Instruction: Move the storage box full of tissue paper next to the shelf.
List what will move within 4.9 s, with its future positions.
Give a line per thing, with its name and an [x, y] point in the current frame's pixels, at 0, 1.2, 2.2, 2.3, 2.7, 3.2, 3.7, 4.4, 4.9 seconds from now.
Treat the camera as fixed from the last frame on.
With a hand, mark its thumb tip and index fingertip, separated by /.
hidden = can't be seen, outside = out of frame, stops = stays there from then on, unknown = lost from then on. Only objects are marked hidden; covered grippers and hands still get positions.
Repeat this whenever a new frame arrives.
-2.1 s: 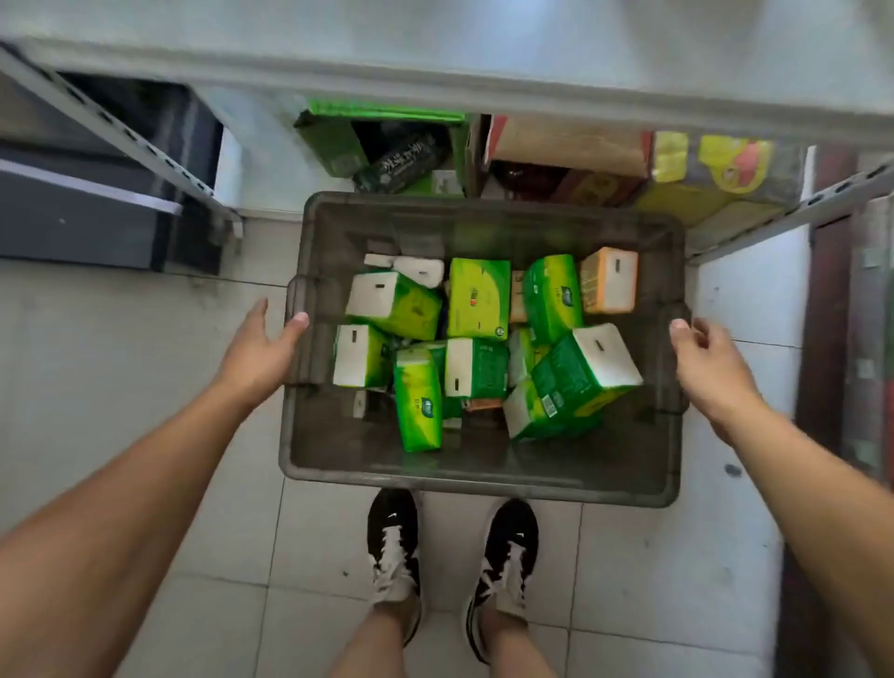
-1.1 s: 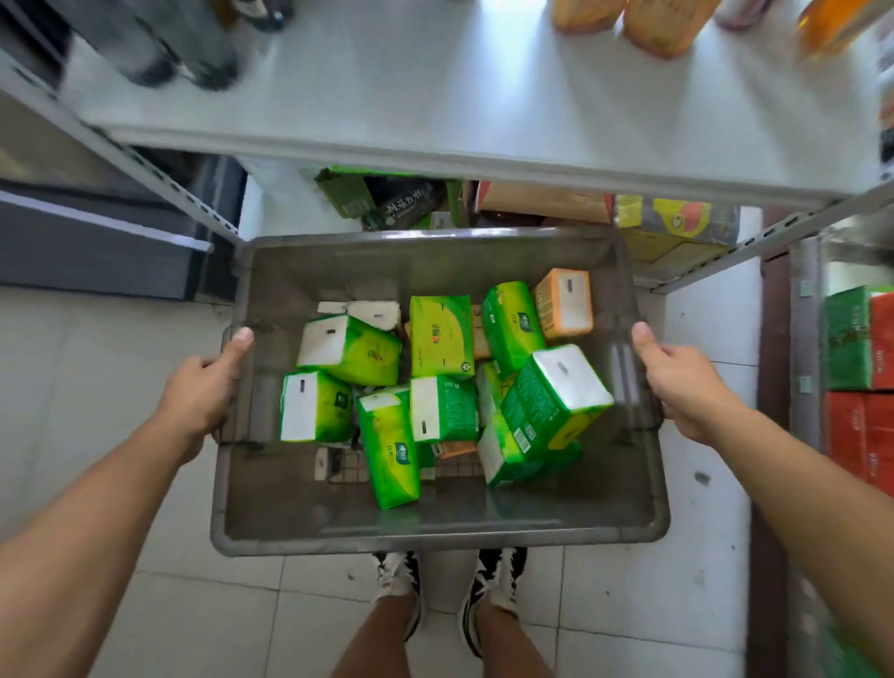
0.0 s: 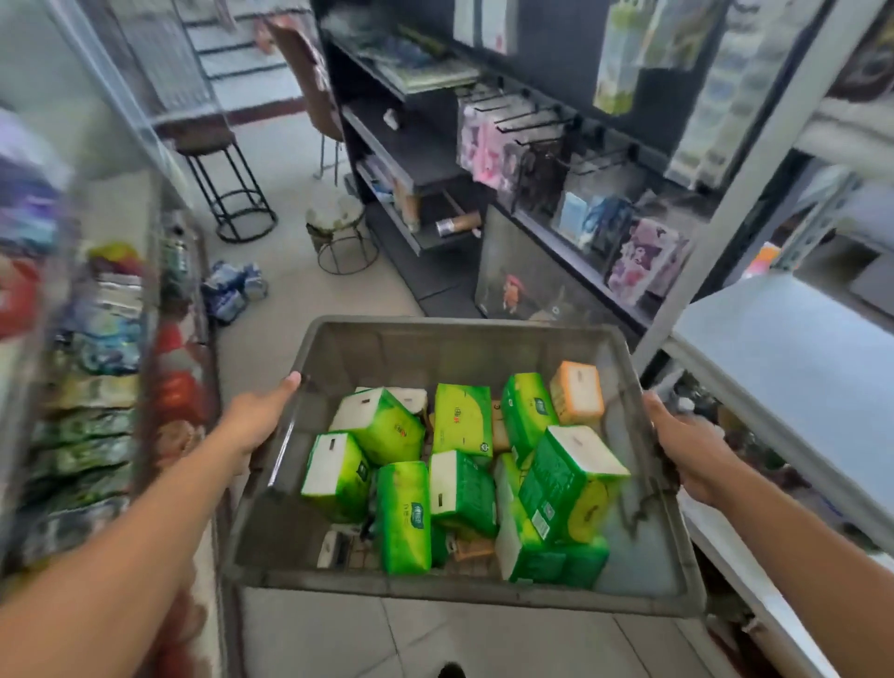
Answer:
gray translucent storage box: [465, 464] [267, 164] [210, 67] [206, 57] [187, 38] [162, 24] [160, 23] [149, 24] [153, 38]
large green tissue pack with red logo: [573, 482] [360, 206] [281, 111] [275, 101] [252, 80] [226, 64] [214, 59] [198, 56] [199, 65]
green tissue pack with leaf logo: [405, 517] [255, 224] [202, 106] [200, 96] [183, 73] [159, 57] [159, 56] [151, 57] [154, 69]
lime green tissue pack with red logo: [462, 422] [266, 160] [210, 70] [206, 59] [187, 41] [164, 26] [160, 25] [148, 25] [151, 37]
green tissue pack with leaf logo: [529, 414] [325, 192] [259, 105] [254, 95] [233, 75] [210, 60] [198, 56] [184, 54] [187, 64]
green tissue pack with leaf logo: [462, 492] [285, 201] [222, 96] [218, 85] [199, 64] [173, 47] [171, 45] [159, 43] [161, 54]
left hand: [289, 368]/[268, 404] [139, 184]/[144, 232] [129, 80]/[133, 118] [127, 75]/[134, 109] [121, 63]/[130, 79] [106, 37]/[111, 70] [101, 39]/[106, 77] [102, 44]/[111, 74] [111, 61]/[119, 81]
right hand: [628, 380]/[625, 427] [373, 137]/[397, 179] [288, 61]/[312, 89] [282, 55]/[307, 83] [260, 40]/[282, 68] [238, 33]/[250, 52] [221, 31]/[234, 50] [209, 38]/[220, 55] [212, 50]/[224, 67]

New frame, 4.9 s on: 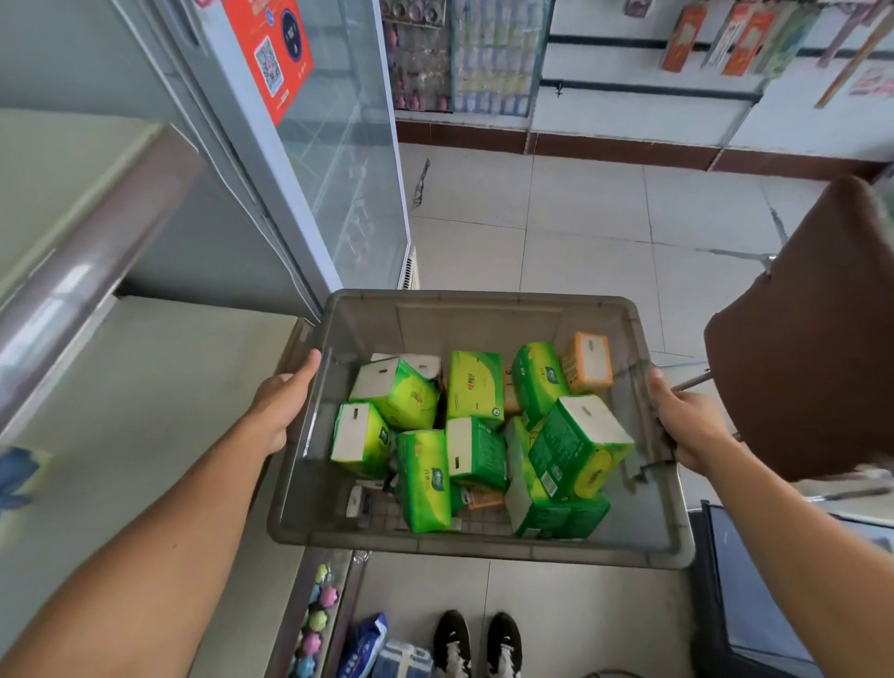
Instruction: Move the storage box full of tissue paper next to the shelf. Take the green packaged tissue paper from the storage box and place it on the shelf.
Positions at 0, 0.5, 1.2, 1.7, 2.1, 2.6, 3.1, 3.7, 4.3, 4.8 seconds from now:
gray translucent storage box: [481, 426] [484, 427] [493, 456] stops
large green tissue pack with red logo: [580, 446] [582, 447] [566, 454] [524, 393] [453, 355] [289, 283] outside outside outside outside
green tissue pack with leaf logo: [425, 481] [427, 482] [427, 508] [427, 508] [427, 508] [427, 508] hidden hidden hidden hidden
green tissue pack with leaf logo: [476, 453] [481, 453] [487, 475] stops
left hand: [320, 344]/[323, 382] [338, 354]/[305, 366] [517, 435]/[486, 410] [521, 441]/[473, 369] [419, 379]/[383, 325] [199, 327]/[100, 253] unknown
right hand: [651, 364]/[650, 421] [635, 384]/[657, 404] [562, 453]/[578, 412] [541, 355]/[548, 356] [473, 262]/[505, 345] [350, 226]/[334, 253] outside outside outside outside

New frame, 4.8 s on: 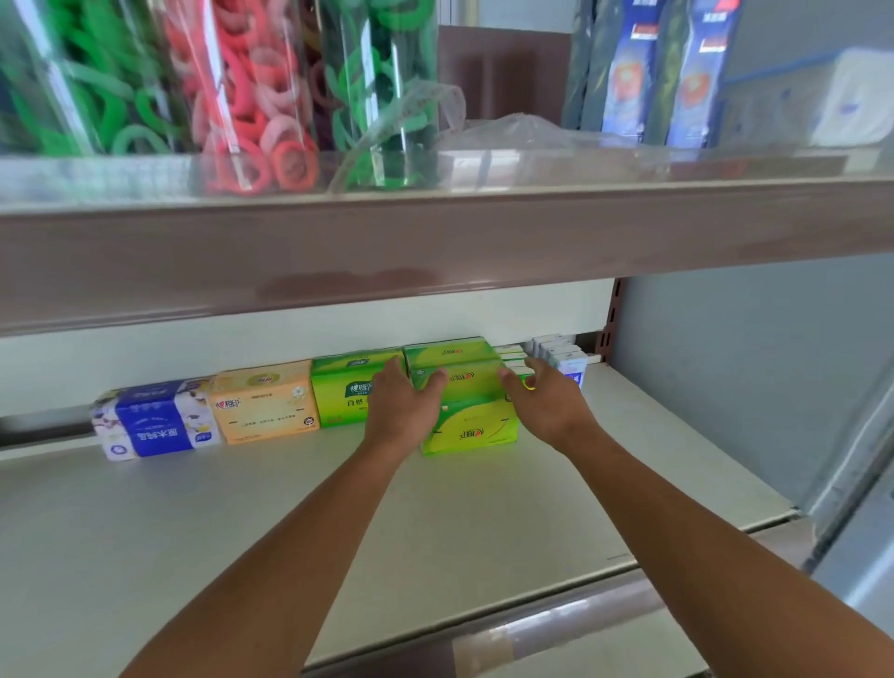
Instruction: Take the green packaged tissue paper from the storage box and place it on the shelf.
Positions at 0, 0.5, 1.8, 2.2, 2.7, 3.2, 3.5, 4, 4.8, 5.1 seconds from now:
green tissue pack with leaf logo: hidden hidden outside outside outside [540, 635] [472, 567] [465, 505] [349, 430] [359, 424]
left hand: [442, 365]/[395, 357] [723, 521]/[694, 464] outside outside outside/[678, 665] [517, 670]/[449, 538] [449, 586]/[388, 498] [449, 525]/[392, 461] [333, 452]/[310, 417] [346, 442]/[319, 414]
right hand: [503, 367]/[526, 356] [765, 545]/[772, 495] outside outside outside [606, 617]/[628, 523] [519, 560]/[534, 461] [494, 501]/[514, 423] [369, 418]/[379, 377] [376, 415]/[392, 393]

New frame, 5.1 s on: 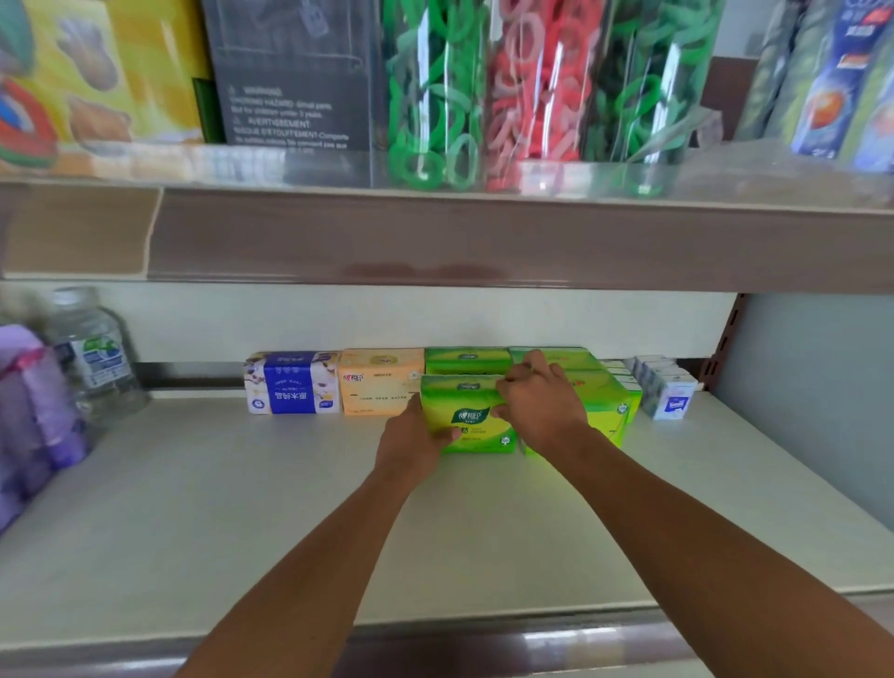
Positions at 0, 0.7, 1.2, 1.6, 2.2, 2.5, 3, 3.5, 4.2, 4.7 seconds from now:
lime green tissue pack with red logo: outside outside outside outside outside outside outside outside [854, 644] [641, 477]
left hand: [458, 428]/[432, 399] [463, 420]/[420, 392] [626, 422]/[583, 376] outside outside outside outside outside [814, 663]/[717, 566] [638, 503]/[579, 480]
right hand: [491, 407]/[504, 388] [498, 400]/[508, 370] [634, 432]/[654, 379] outside outside outside outside outside outside [673, 464]/[690, 423]

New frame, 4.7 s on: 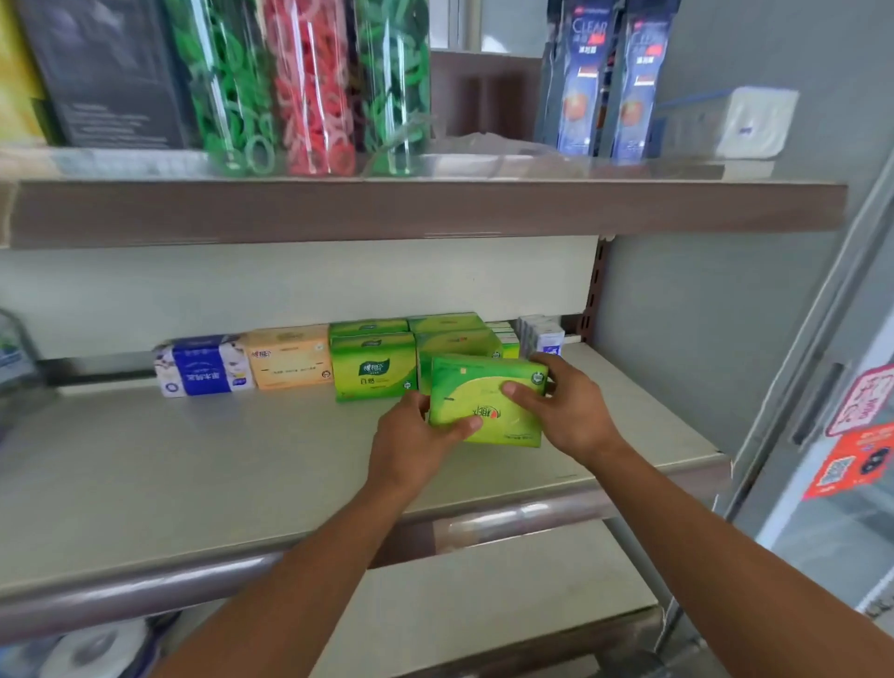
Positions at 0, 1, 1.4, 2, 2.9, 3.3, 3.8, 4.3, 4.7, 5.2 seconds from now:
green tissue pack with leaf logo: outside outside outside outside outside outside [510, 446] [332, 401] [336, 433] [373, 389]
left hand: [478, 418]/[442, 409] [473, 416]/[408, 380] [651, 469]/[591, 405] outside outside outside [515, 519]/[472, 448] [247, 413]/[231, 370] [279, 447]/[277, 409] [333, 400]/[315, 382]
right hand: [503, 385]/[524, 356] [505, 397]/[527, 348] [651, 471]/[678, 413] outside outside outside [616, 443]/[566, 419] [328, 402]/[342, 372] [333, 431]/[340, 385] [375, 377]/[378, 353]

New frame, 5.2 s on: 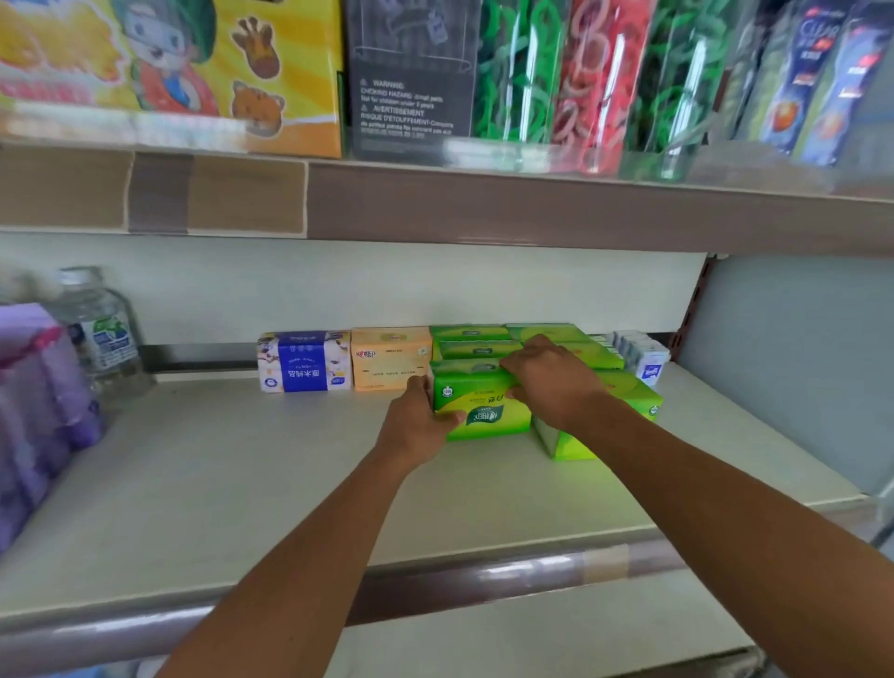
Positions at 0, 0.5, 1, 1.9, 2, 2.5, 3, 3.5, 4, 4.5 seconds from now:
green tissue pack with leaf logo: outside outside outside outside outside outside outside outside outside [683, 504]
left hand: [462, 411]/[437, 391] [464, 416]/[453, 382] [478, 378]/[435, 340] outside outside outside outside outside outside/[844, 599] [659, 514]/[600, 470]
right hand: [508, 390]/[507, 365] [527, 389]/[517, 370] [519, 384]/[523, 327] outside outside outside outside outside outside [727, 504]/[718, 442]

